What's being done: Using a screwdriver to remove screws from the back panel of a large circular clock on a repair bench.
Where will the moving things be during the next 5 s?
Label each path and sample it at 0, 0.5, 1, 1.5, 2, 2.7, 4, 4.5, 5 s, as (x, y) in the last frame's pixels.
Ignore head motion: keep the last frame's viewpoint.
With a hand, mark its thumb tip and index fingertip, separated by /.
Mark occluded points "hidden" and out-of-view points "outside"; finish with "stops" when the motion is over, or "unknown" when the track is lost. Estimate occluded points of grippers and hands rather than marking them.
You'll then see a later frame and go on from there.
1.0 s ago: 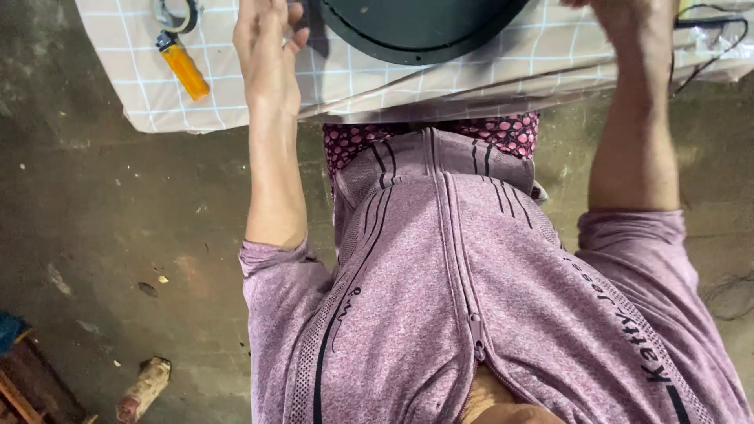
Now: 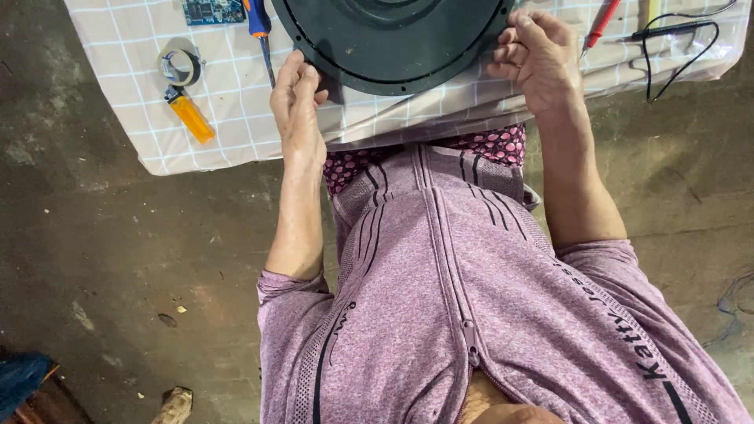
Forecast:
large round black clock: (392, 29) (391, 20) (398, 6) (398, 3) (397, 29) (395, 33) outside stops
blue and orange screwdriver: (259, 26) (259, 26) (259, 26) (259, 26) (259, 26) hidden (249, 32) (261, 9) (269, 18)
red multimeter probe: (601, 21) (601, 21) (601, 21) (601, 21) (601, 21) (601, 21) (601, 21) (614, 14) (627, 7)
left hand: (309, 67)/(299, 55) (311, 73)/(301, 60) (307, 54)/(281, 32) (308, 55)/(282, 31) (306, 54)/(280, 27) (286, 58)/(269, 36) (261, 57)/(246, 47) (270, 36)/(254, 30) (261, 65)/(243, 54)
right hand: (517, 15)/(512, 22) outside outside (506, 1)/outside (517, 1)/outside (509, 21)/outside (482, 26)/(477, 2) unknown

